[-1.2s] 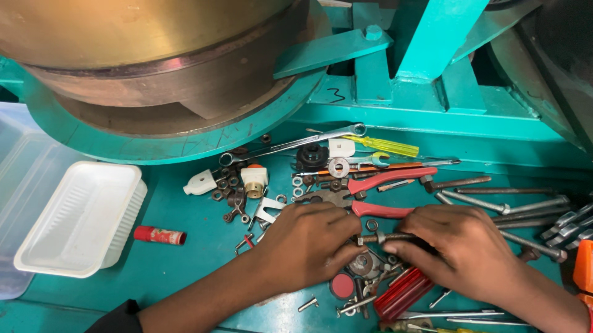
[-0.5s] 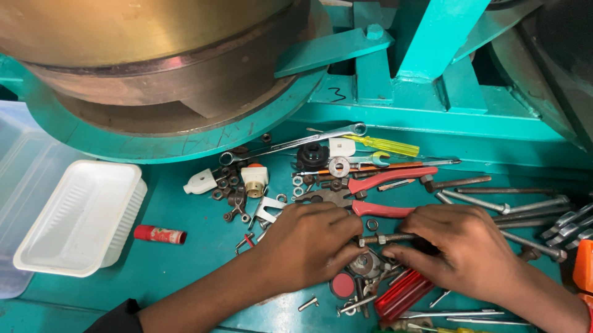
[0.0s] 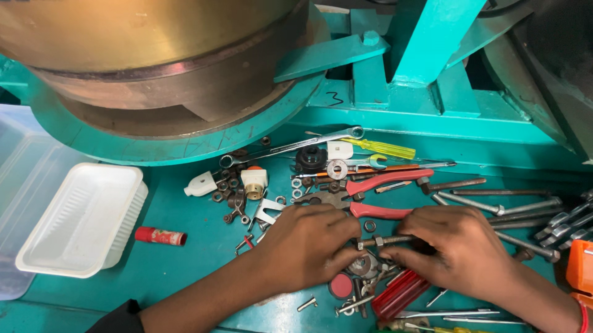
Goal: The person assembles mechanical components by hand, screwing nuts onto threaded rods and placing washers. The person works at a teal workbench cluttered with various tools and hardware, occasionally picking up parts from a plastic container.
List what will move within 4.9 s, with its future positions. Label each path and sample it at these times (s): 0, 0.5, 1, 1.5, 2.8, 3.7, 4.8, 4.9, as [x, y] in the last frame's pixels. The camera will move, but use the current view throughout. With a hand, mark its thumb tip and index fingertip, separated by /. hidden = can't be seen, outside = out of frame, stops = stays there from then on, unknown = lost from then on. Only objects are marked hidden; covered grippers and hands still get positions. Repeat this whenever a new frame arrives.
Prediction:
steel hex nut: [359, 244] [359, 245] [361, 247] hidden [371, 239] [373, 247] stops
left hand: [357, 259]/[348, 239] [359, 261]/[348, 239] [359, 263]/[350, 240] [359, 260]/[347, 245] [360, 254]/[362, 233] [357, 258]/[356, 245] stops
right hand: [389, 259]/[404, 244] [393, 256]/[406, 243] [393, 258]/[408, 243] [392, 264]/[413, 246] [391, 250]/[416, 233] [395, 252]/[416, 236] [396, 241]/[414, 233] [397, 237]/[413, 232]

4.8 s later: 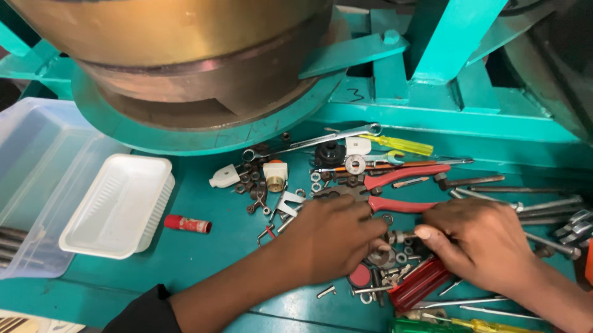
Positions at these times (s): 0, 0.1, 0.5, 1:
steel hex nut: [391, 238] [390, 237] [389, 231] [384, 226]
right hand: [412, 234]/[430, 228] [414, 230]/[429, 226] [401, 250]/[430, 227] [422, 234]/[437, 224]

